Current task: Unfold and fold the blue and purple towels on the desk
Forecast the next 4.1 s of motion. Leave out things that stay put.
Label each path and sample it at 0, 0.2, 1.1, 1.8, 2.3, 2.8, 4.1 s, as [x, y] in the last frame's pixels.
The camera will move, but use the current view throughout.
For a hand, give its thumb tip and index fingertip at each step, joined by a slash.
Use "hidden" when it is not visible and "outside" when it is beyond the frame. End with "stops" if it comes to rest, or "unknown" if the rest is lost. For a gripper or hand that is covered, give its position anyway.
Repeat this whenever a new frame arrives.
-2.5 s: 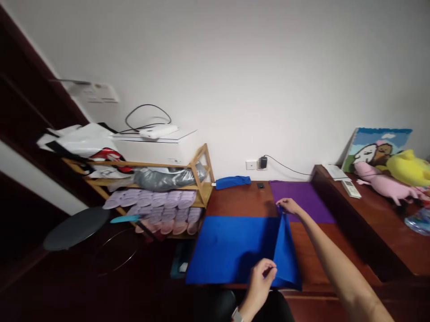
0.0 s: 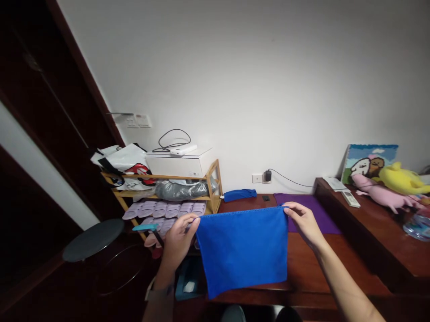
blue towel: [243, 250] [256, 258] [260, 262] [257, 258] [256, 256] [255, 255] [255, 251]
left hand: [199, 220]/[196, 220] [210, 219]/[205, 220] [207, 238]/[200, 240] [243, 230]/[245, 228] [246, 221]/[248, 219] [230, 218]/[233, 214] [244, 223]/[248, 219]
right hand: [283, 208]/[281, 209] [300, 219]/[298, 220] [321, 242]/[325, 250] [270, 233]/[268, 229] [264, 221]/[263, 219] [279, 219]/[275, 218] [265, 222]/[261, 221]

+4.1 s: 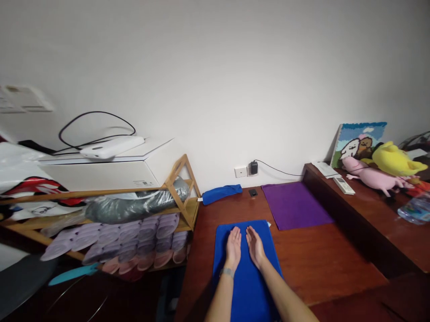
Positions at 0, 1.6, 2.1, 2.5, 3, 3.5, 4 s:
blue towel: [246, 267] hidden [247, 262] [249, 267] [248, 268] [249, 271] [250, 279]

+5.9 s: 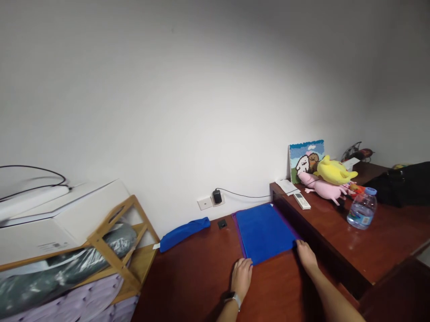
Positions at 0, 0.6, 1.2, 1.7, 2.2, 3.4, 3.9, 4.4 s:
blue towel: [184, 233] [184, 233] [179, 238] [117, 266] outside outside outside outside
left hand: [253, 263]/[258, 266] outside/[163, 314] outside/[163, 316] [150, 312]/[149, 300] outside/[168, 293] outside outside outside/[165, 310]

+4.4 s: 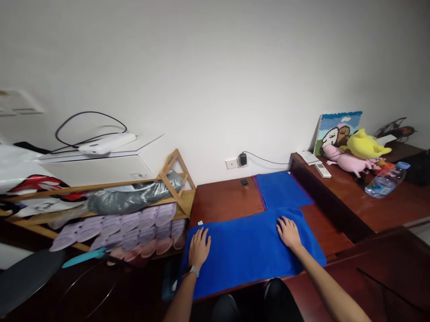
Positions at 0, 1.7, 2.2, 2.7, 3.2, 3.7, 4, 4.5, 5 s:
left hand: [207, 234]/[206, 226] [215, 228]/[217, 224] [207, 238]/[208, 229] [209, 231]/[208, 222] [217, 251]/[215, 239] [230, 258]/[230, 244] unknown
right hand: [278, 223]/[277, 217] [289, 214]/[285, 210] [287, 222]/[286, 215] [288, 220]/[287, 212] [278, 235]/[275, 224] [271, 239]/[268, 227] [285, 247]/[281, 234] [274, 232]/[270, 222] [298, 221]/[297, 213]

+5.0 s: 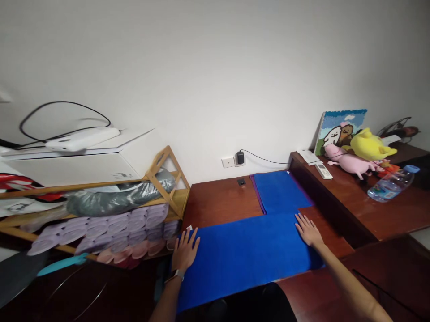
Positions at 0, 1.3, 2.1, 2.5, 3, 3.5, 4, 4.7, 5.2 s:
blue towel: [245, 256] [245, 256] [207, 284] [208, 281] [193, 286] [221, 283] [219, 273] [228, 252] [229, 255]
left hand: [196, 240]/[196, 229] [332, 267]/[333, 268] outside/[166, 310] outside/[170, 317] [129, 309]/[141, 296] [131, 286]/[144, 269] [167, 236]/[173, 231] [216, 253]/[213, 241] [218, 215]/[222, 208]
right hand: [297, 225]/[296, 215] [299, 207]/[296, 209] [183, 236]/[181, 237] [180, 242]/[180, 240] [211, 234]/[220, 224] [271, 236]/[275, 229] [259, 219]/[266, 217] [238, 252]/[237, 238] [230, 208]/[228, 206]

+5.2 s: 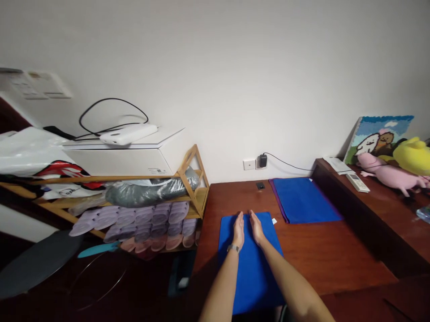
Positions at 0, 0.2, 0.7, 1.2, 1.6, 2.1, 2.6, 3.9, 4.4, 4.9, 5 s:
blue towel: [249, 259] [250, 260] [249, 258] [251, 257] [249, 258] [251, 249] [251, 250] [254, 253] [253, 256] stops
left hand: [238, 216]/[242, 209] [215, 218]/[219, 212] [233, 218]/[237, 214] unknown
right hand: [252, 210]/[248, 208] [273, 207]/[265, 206] [257, 214]/[250, 212] [256, 229]/[250, 223] [279, 225]/[270, 219] [258, 233]/[250, 230] [270, 256]/[265, 243] [253, 241]/[248, 233] [292, 235]/[282, 228] unknown

